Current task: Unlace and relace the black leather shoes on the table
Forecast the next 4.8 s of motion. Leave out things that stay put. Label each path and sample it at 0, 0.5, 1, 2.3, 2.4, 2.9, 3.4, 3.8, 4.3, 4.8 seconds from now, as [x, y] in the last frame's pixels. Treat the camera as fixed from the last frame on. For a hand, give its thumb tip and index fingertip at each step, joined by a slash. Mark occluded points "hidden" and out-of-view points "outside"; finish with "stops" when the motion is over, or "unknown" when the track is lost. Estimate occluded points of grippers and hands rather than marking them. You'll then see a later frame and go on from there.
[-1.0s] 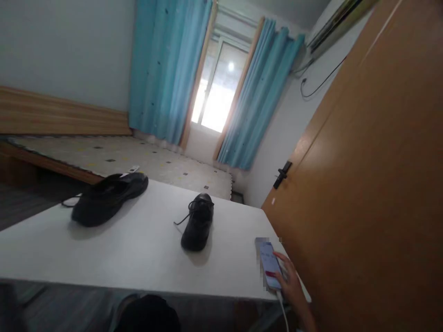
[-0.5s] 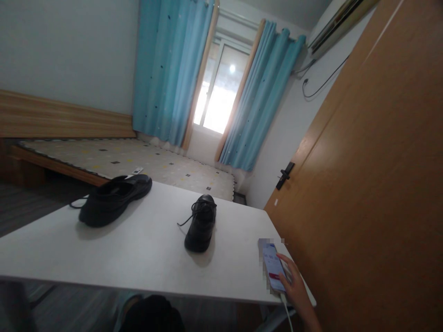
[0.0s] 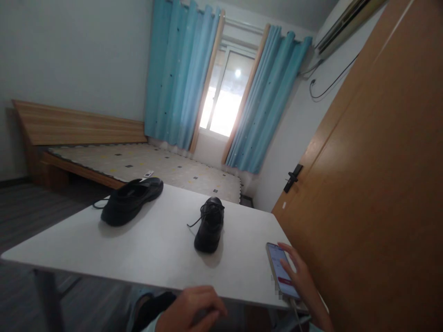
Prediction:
black shoelace: [206, 210] [206, 210] [221, 205] [216, 202] stops
left hand: [219, 314]/[226, 321] [214, 207]/[217, 208] [219, 205]/[218, 204] [213, 202]/[211, 202] [212, 203]/[211, 200] [211, 204]/[211, 202] [213, 204]/[214, 202] stops
right hand: [281, 259]/[279, 247] [237, 226]/[232, 220] [223, 209]/[217, 205] [218, 203]/[216, 204] [218, 204]/[216, 204] [218, 206]/[216, 202] [218, 204]/[217, 205] stops

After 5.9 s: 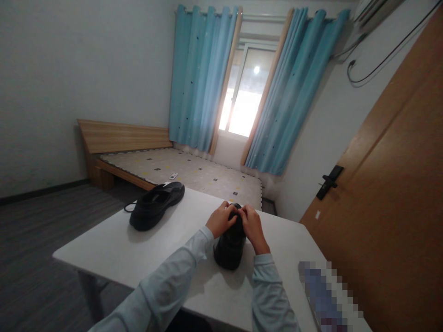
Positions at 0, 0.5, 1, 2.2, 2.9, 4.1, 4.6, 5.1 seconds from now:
black shoelace: [238, 210] [239, 211] [240, 209] [248, 202] [246, 206] [232, 209] [234, 206] [234, 205]
left hand: [235, 217]/[238, 212] [235, 217]/[237, 213] [237, 217]/[239, 213] [247, 197]/[250, 200] [228, 184]/[232, 189] [232, 207]/[231, 209] [235, 204]/[233, 206] [236, 202]/[231, 201]
right hand: [240, 209]/[239, 214] [241, 211]/[241, 216] [242, 210]/[241, 209] [249, 199]/[249, 201] [259, 210]/[260, 212] [235, 214]/[234, 208] [235, 214]/[236, 205] [236, 215]/[237, 206]

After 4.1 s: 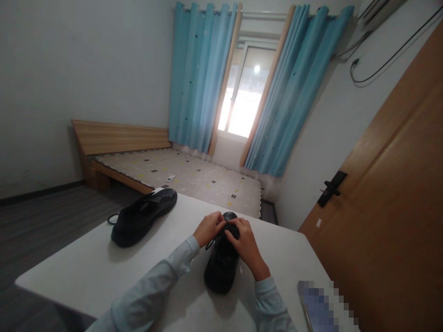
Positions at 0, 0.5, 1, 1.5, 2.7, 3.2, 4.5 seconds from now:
black shoelace: [225, 224] [226, 222] [226, 221] [222, 220] [214, 211] [211, 217] [238, 223]
left hand: [225, 222]/[224, 224] [227, 219]/[226, 221] [228, 218]/[223, 216] [223, 216]/[219, 215] [209, 206]/[211, 208] [203, 199]/[204, 210] [220, 221]/[221, 222]
right hand: [227, 231]/[227, 224] [228, 231]/[229, 220] [229, 232]/[230, 220] [229, 232]/[231, 220] [229, 233]/[235, 219] [230, 231]/[235, 218] [241, 223]/[241, 216]

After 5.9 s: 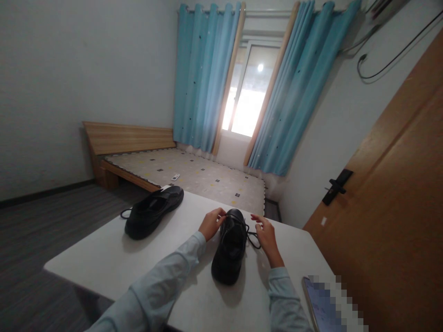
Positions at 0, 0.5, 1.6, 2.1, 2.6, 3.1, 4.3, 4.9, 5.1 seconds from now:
black shoelace: [248, 231] [227, 216] [219, 205] [223, 216] [223, 213] [209, 205] [201, 216] [221, 216] [220, 214]
left hand: [225, 217]/[227, 218] [227, 217]/[226, 217] [208, 195]/[208, 200] [224, 216]/[221, 215] [219, 208]/[216, 216] [200, 192]/[199, 198] [204, 193]/[204, 195] [224, 218]/[224, 218] [222, 212]/[221, 215]
right hand: [257, 224]/[251, 215] [233, 227]/[236, 216] [232, 227]/[237, 217] stops

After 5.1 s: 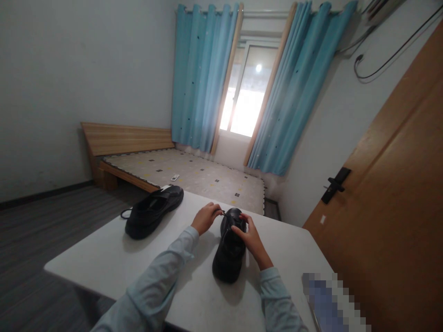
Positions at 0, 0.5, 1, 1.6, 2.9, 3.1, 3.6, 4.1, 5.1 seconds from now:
black shoelace: [221, 212] [210, 211] [204, 207] [186, 221] [178, 233] stops
left hand: [222, 211]/[221, 214] [214, 199]/[211, 207] [207, 197]/[204, 198] [185, 216]/[188, 216] [236, 244]/[240, 245] [237, 246]/[239, 248] [235, 249]/[238, 248] unknown
right hand: [233, 227]/[240, 215] [234, 226]/[238, 217] [235, 226]/[237, 219] [236, 226]/[237, 219] [243, 222]/[238, 219] stops

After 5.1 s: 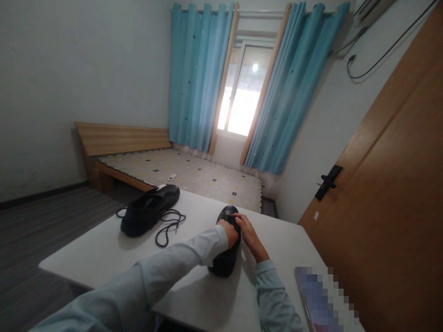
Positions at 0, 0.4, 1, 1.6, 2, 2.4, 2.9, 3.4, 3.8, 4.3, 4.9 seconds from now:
dark gray insole: hidden hidden hidden hidden hidden hidden hidden [229, 228] [219, 236] [212, 243] [203, 248]
left hand: [232, 243]/[232, 242] [232, 236]/[233, 233] [234, 237]/[236, 232] [229, 231]/[236, 224] [231, 232]/[229, 237] [234, 234]/[235, 232] [231, 230]/[230, 230] [217, 221]/[223, 219] [200, 242]/[202, 242] [219, 229]/[212, 225] [212, 234]/[208, 239]

